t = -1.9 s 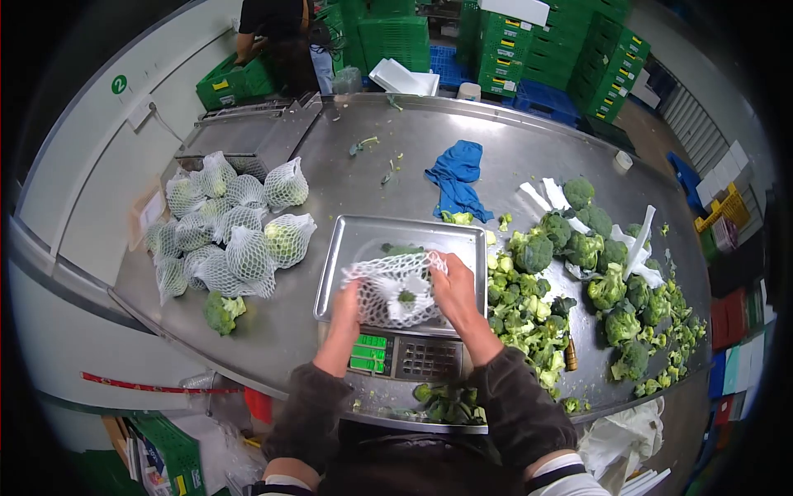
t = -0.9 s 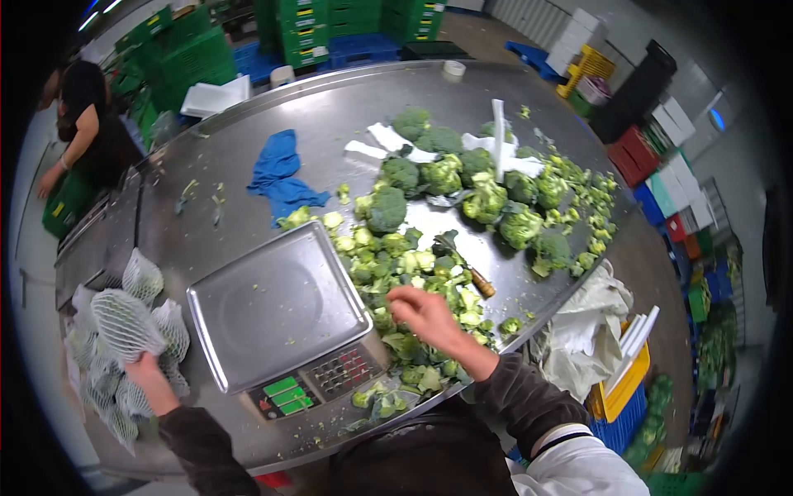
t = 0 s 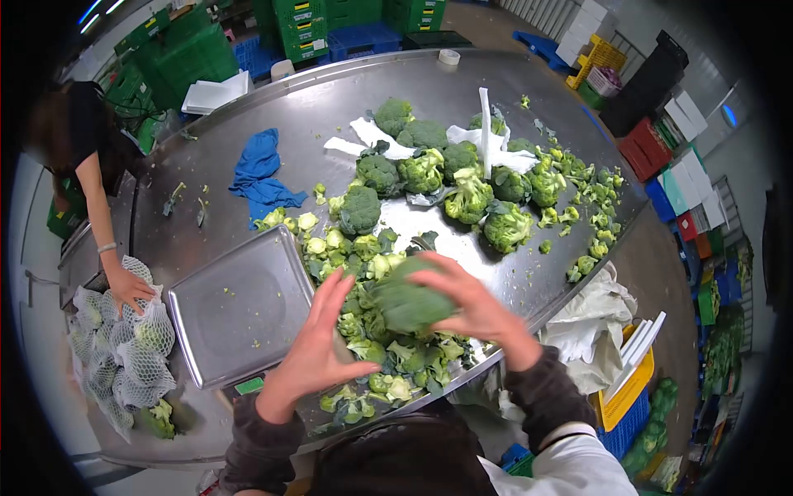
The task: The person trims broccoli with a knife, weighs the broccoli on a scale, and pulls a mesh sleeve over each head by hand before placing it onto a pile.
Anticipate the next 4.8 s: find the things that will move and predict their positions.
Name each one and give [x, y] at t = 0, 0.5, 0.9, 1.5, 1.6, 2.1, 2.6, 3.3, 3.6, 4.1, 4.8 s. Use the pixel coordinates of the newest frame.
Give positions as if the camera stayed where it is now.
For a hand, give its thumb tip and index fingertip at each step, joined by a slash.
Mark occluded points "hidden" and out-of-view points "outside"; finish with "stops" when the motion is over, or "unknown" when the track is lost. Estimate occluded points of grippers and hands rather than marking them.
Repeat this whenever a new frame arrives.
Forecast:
broccoli head: [411, 298] [217, 325] [217, 334] [217, 334] [217, 334] [217, 334] [217, 334] [219, 396] [265, 430] [147, 334] [120, 334]
white foam mesh sleeve: [484, 128] [484, 128] [462, 98] [346, 391] [341, 402] [383, 405] [257, 440] [205, 436] [250, 423] [149, 332] [120, 333]
broccoli head: [507, 227] [507, 227] [507, 227] [507, 227] [507, 227] [507, 227] [507, 227] [507, 227] [507, 227] [507, 227] [457, 253]
left hand: [370, 366]/[344, 280] [236, 341]/[185, 324] [246, 355]/[183, 340] [355, 352]/[353, 344] [346, 354]/[354, 342] [320, 379]/[316, 368] [279, 425]/[283, 411] [180, 380]/[204, 361] [227, 384]/[257, 369] [139, 354]/[145, 335] [264, 316]/[269, 291]
right hand: [435, 331]/[417, 277] [472, 160]/[477, 142] [460, 154]/[471, 127] [340, 331]/[330, 301] [337, 327]/[329, 310] [330, 345]/[326, 344] [284, 377]/[278, 386] [239, 381]/[234, 378] [279, 345]/[261, 363] [424, 261]/[437, 236] [478, 268]/[487, 246]

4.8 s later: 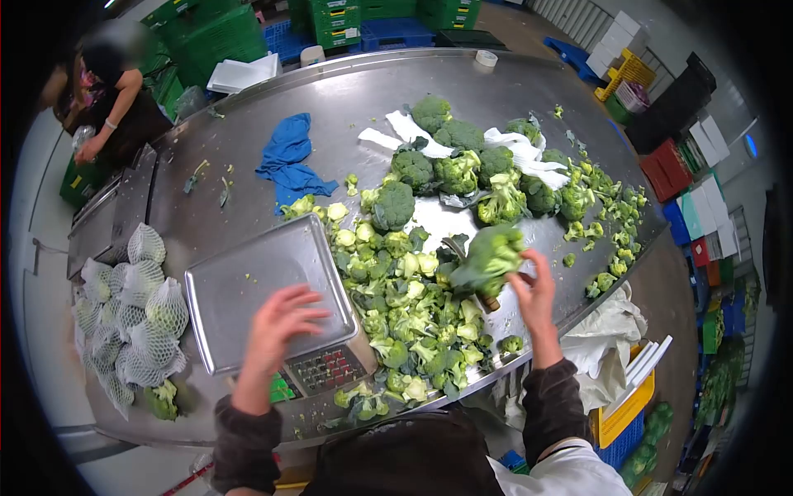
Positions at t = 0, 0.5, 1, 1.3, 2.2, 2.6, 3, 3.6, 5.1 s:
broccoli head: [491, 260] [306, 352] [324, 341] [333, 326] [346, 307] [327, 317] [250, 293] [275, 305] [275, 305]
knife with wooden handle: [487, 298] [487, 298] [480, 284] [485, 292] [470, 316] [469, 315] [490, 302] stops
white foam mesh sleeve: [511, 144] [511, 144] [511, 144] [511, 144] [511, 144] [511, 144] [511, 144] [511, 144] [402, 311]
left hand: [294, 311]/[299, 284] [263, 362]/[292, 324] [274, 352]/[303, 319] [336, 360]/[308, 291] [358, 319]/[330, 273] [325, 311]/[315, 283] [268, 313]/[227, 279] [294, 334]/[265, 281] [322, 376]/[322, 367]
right hand: [510, 277]/[521, 256] [433, 303]/[439, 278] [481, 298]/[491, 281] [492, 314]/[497, 298] [475, 328]/[477, 317] [471, 324]/[473, 314] [482, 309]/[486, 297] [532, 243]/[538, 228] [386, 331]/[366, 329]

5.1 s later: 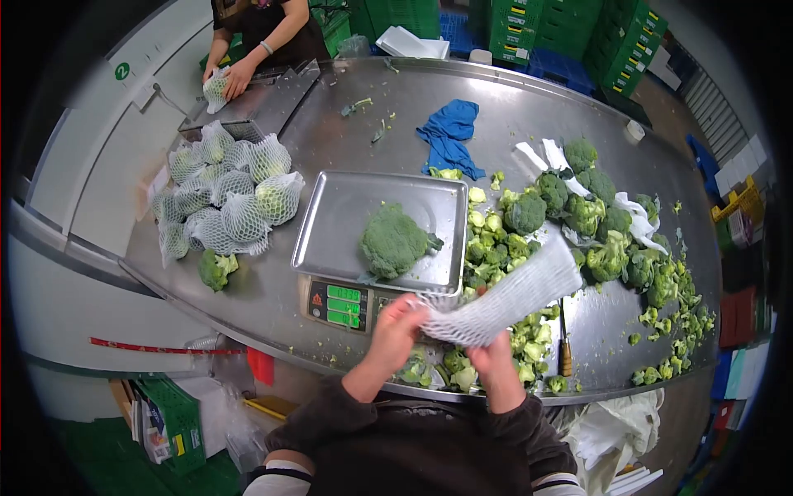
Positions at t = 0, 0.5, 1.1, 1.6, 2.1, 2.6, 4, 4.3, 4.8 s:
broccoli head: [396, 242] [396, 242] [401, 306] [374, 299] [239, 176] [239, 176] hidden hidden hidden
white foam mesh sleeve: [502, 298] [396, 288] [379, 329] [364, 301] [238, 175] [238, 175] hidden hidden hidden
broccoli head: [606, 258] [606, 258] [606, 258] [606, 258] [606, 258] [605, 259] [380, 219] stops
left hand: [420, 310]/[424, 303] [366, 282]/[367, 276] [355, 256]/[407, 272] [328, 276]/[350, 264] [208, 183]/[217, 181] [344, 209]/[344, 190] [363, 263]/[332, 224] [400, 295]/[388, 266] [510, 329]/[514, 307]
right hand: [486, 304]/[467, 296] [443, 272]/[433, 265] [437, 311]/[416, 315] [423, 316]/[409, 317] [527, 289]/[520, 285] [608, 247]/[623, 230] [593, 257]/[597, 243] [594, 256]/[593, 253] [604, 262]/[601, 255]

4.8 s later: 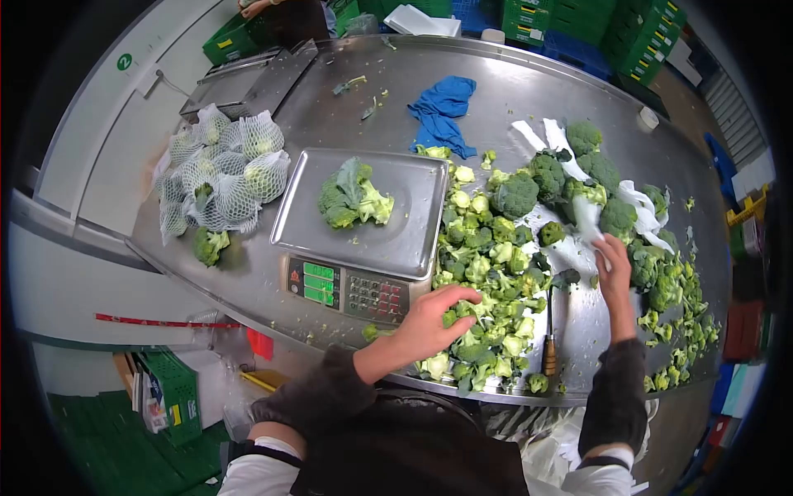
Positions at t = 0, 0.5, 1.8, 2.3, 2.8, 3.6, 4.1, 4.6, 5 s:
broccoli head: [354, 196] [354, 196] [354, 196] [354, 196] [332, 330] [259, 175] [230, 153] [230, 153] hidden
white foam mesh sleeve: [587, 223] [476, 303] [363, 308] [320, 216] [339, 312] [255, 171] [232, 151] [232, 151] hidden
broccoli head: [617, 219] [617, 219] [617, 219] [617, 219] [617, 219] [617, 219] [617, 219] [612, 228] [462, 216]
left hand: [472, 321]/[479, 298] [480, 292]/[478, 269] [359, 290]/[378, 283] [294, 202]/[322, 196] [309, 268]/[342, 267] [235, 181]/[252, 162] [221, 141]/[239, 149] [315, 169]/[322, 165] [428, 242]/[418, 189]
right hand: [598, 256]/[595, 247] [497, 306]/[507, 286] [399, 259]/[384, 264] [344, 184]/[354, 174] [411, 268]/[382, 277] [423, 276]/[415, 285] [595, 231]/[603, 224] [600, 235]/[629, 217] [450, 241]/[493, 191]

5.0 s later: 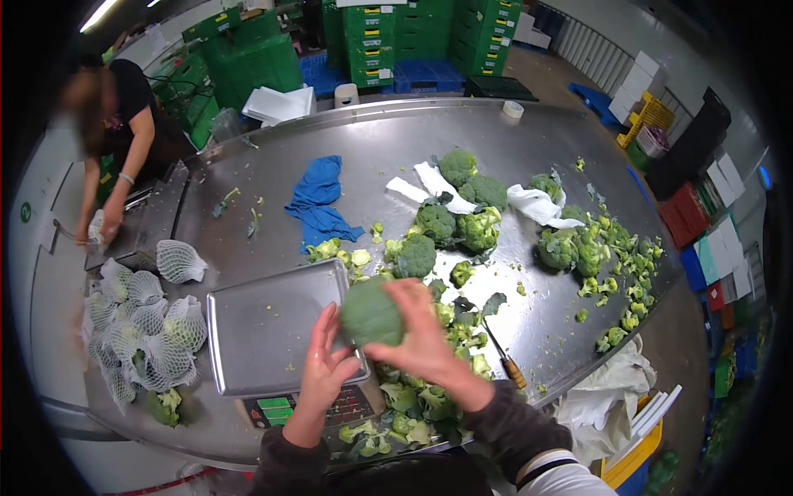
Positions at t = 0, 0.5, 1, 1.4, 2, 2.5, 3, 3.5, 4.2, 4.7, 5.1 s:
broccoli head: [373, 314] [257, 338] [257, 348] [257, 348] [257, 348] [257, 348] [257, 348] [292, 423] [193, 331] [154, 317] [154, 317]
white foam mesh sleeve: [525, 200] [525, 200] [477, 207] [456, 345] [405, 421] [310, 446] [253, 372] [279, 424] [190, 328] [154, 317] [154, 317]
left hand: [354, 358]/[324, 310] [260, 355]/[226, 330] [216, 360]/[207, 347] [321, 400]/[315, 374] [343, 407]/[346, 400] [318, 435]/[325, 425] [238, 371]/[251, 362] [244, 405]/[264, 394] [178, 350]/[186, 333] [153, 312]/[158, 302] [291, 341]/[287, 319]
right hand: [373, 345]/[391, 285] [463, 239]/[452, 222] [480, 227]/[487, 216] [450, 327]/[452, 304] [391, 361]/[378, 361] [305, 400]/[297, 403] [251, 345]/[244, 331] [305, 372]/[282, 383] [404, 338]/[398, 343] [491, 218]/[510, 221] [494, 256]/[511, 237]

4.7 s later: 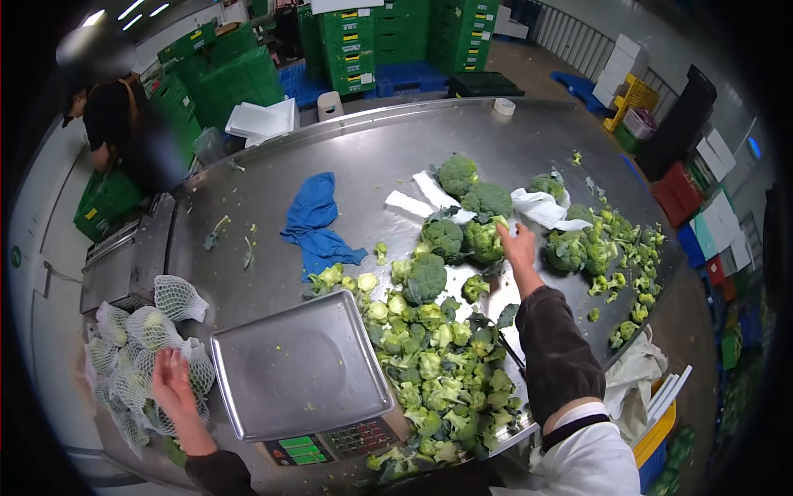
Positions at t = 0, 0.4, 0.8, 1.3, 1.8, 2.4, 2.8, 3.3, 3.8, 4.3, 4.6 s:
broccoli head: [487, 241] [498, 258] [359, 393] [288, 396] [285, 395] [285, 395] [285, 395] [285, 395] [285, 395] [330, 480] [363, 479]
white foam mesh sleeve: [434, 191] [434, 191] [434, 191] [434, 191] [434, 191] [498, 379] [465, 429] [377, 472] [301, 401] [334, 474] [357, 466]
left hand: [156, 363]/[160, 351] [312, 391]/[302, 366] [354, 417]/[318, 372] [308, 427]/[252, 394] [277, 457]/[233, 440] [368, 446]/[372, 427] [395, 434]/[381, 407] [305, 450]/[325, 447] [260, 425]/[261, 418] [282, 460]/[322, 450] [305, 459]/[332, 450]
right hand: [499, 228]/[517, 228] [511, 273]/[526, 251] [412, 416]/[409, 381] [498, 316]/[499, 300] [471, 235]/[466, 228] [522, 318]/[516, 298] [395, 431]/[388, 413] [373, 470]/[367, 471] [314, 389]/[303, 369] [349, 463]/[341, 471] [392, 426]/[365, 436]

